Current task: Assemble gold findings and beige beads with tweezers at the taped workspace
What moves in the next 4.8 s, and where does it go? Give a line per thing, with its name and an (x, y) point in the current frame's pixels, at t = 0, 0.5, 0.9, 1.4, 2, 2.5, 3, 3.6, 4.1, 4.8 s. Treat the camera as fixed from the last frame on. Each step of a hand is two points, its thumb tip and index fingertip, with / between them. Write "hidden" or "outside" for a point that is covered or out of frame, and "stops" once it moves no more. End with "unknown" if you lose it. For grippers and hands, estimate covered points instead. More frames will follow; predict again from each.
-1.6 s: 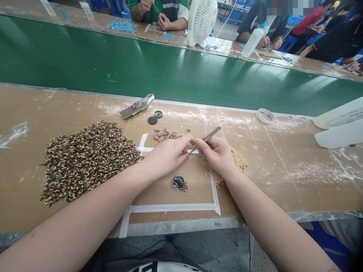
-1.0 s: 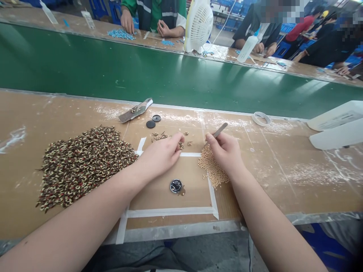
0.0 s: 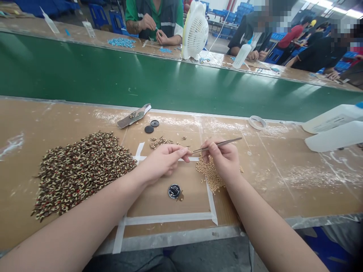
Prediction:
metal tweezers: (217, 144) (212, 147) (216, 146) (214, 149) (201, 158) (189, 177) (188, 179) (214, 146) (217, 143) (213, 143)
small gold finding: hidden hidden hidden hidden hidden hidden hidden (177, 144) (190, 152) (189, 155)
left hand: (189, 149)/(190, 157) (191, 152)/(187, 161) (193, 153)/(189, 162) (193, 154)/(190, 163) (139, 136)/(137, 138) (119, 142)/(121, 141) (118, 143)/(120, 141) (174, 147)/(174, 147) (190, 154)/(190, 155) (190, 156)/(186, 155)
right hand: (209, 144)/(203, 150) (202, 148)/(199, 155) (207, 146)/(202, 151) (204, 149)/(200, 155) (193, 162)/(193, 171) (180, 189)/(185, 195) (179, 191)/(182, 197) (210, 144)/(203, 153) (214, 139)/(208, 147) (207, 141)/(202, 150)

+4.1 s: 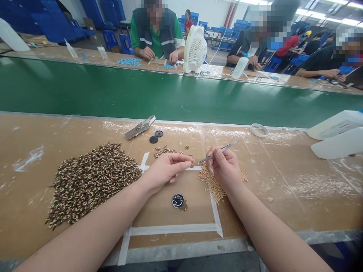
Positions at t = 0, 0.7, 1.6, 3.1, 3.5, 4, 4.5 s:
metal tweezers: (218, 153) (215, 153) (211, 153) (211, 153) (211, 154) (208, 155) (206, 156)
left hand: (193, 164)/(193, 164) (192, 165)/(189, 164) (191, 165)/(188, 164) (190, 163)/(187, 163) (192, 164)/(188, 162) (181, 165)/(180, 164) (186, 160)/(184, 162)
right hand: (215, 148)/(209, 156) (208, 151)/(204, 159) (205, 148)/(203, 157) (203, 150)/(202, 163) (203, 150)/(202, 163) (200, 156)/(210, 168) (198, 158)/(208, 170)

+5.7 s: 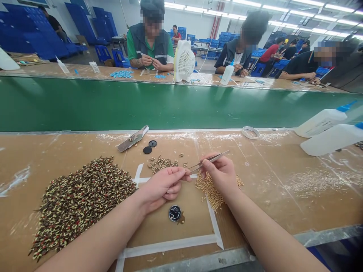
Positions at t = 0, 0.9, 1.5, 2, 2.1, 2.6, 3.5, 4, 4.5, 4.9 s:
metal tweezers: (209, 160) (205, 162) (205, 162) (206, 167) (197, 176) (185, 198) (209, 162) (205, 161) stops
left hand: (187, 170)/(189, 176) (192, 175)/(189, 188) (192, 175)/(191, 186) (158, 161)/(157, 167) (124, 154)/(124, 155) (115, 155)/(115, 155) (186, 173)/(180, 168) (189, 178)/(185, 171) stops
right hand: (202, 161)/(202, 163) (202, 157)/(201, 166) (200, 159)/(202, 167) (198, 164)/(200, 173) (190, 175)/(194, 183) (175, 209)/(180, 213) (205, 156)/(205, 164) (201, 156)/(201, 164) (199, 157)/(199, 164) (198, 159)/(199, 166)

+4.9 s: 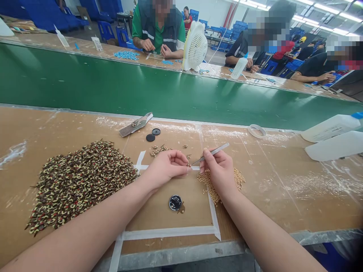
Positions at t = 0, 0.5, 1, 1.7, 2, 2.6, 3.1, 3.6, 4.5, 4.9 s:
metal tweezers: (209, 155) (210, 156) (221, 149) (210, 152) (211, 153) (215, 157) (213, 158) (212, 155) (195, 178) (192, 184)
left hand: (193, 170)/(186, 164) (193, 170)/(186, 164) (179, 162)/(176, 156) (185, 156)/(183, 159) (188, 160)/(187, 165) (192, 159)/(191, 167) (193, 161)/(189, 169) (194, 162)/(189, 170) (131, 160)/(126, 163) (137, 177)/(138, 176)
right hand: (204, 150)/(204, 158) (203, 152)/(203, 159) (212, 147)/(211, 152) (204, 152)/(205, 158) (204, 153)/(206, 160) (204, 157)/(202, 161) (203, 158)/(201, 162) (204, 153)/(203, 158) (187, 181)/(193, 191) (182, 191)/(187, 195)

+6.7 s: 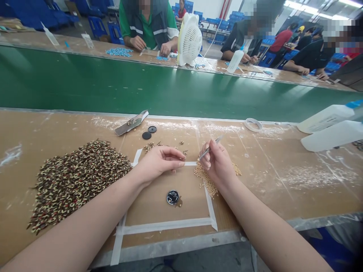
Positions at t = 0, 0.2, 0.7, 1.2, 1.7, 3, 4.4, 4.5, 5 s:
left hand: (187, 164)/(184, 160) (186, 162)/(184, 158) (187, 164)/(185, 161) (186, 162)/(186, 155) (188, 163)/(186, 159) (186, 162)/(180, 162) (178, 155)/(181, 154) (179, 154)/(181, 153) (181, 152)/(181, 152)
right hand: (211, 139)/(208, 151) (210, 140)/(207, 150) (209, 140)/(207, 151) (209, 141)/(206, 150) (203, 144)/(201, 152) (200, 144)/(199, 153) (201, 145)/(203, 151) stops

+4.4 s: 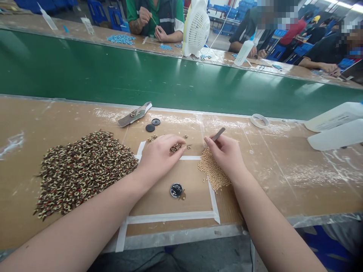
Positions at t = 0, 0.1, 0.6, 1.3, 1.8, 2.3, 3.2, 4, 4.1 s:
metal tweezers: (214, 139) (213, 139) (213, 140) (218, 143) (214, 145) (214, 145) (200, 162) (188, 178) (188, 178)
left hand: (183, 148)/(185, 147) (184, 147)/(185, 146) (185, 146)/(185, 146) (189, 146)/(192, 155) (192, 151)/(192, 161) (192, 150)/(190, 160) (128, 151)/(119, 154) (141, 148)/(136, 149) (146, 148)/(142, 148)
right hand: (206, 139)/(207, 146) (205, 140)/(207, 146) (206, 141)/(208, 148) (209, 141)/(206, 147) (205, 144)/(203, 149) (204, 144)/(203, 150) (190, 166)/(194, 175) (178, 190)/(180, 195) (178, 190)/(181, 196)

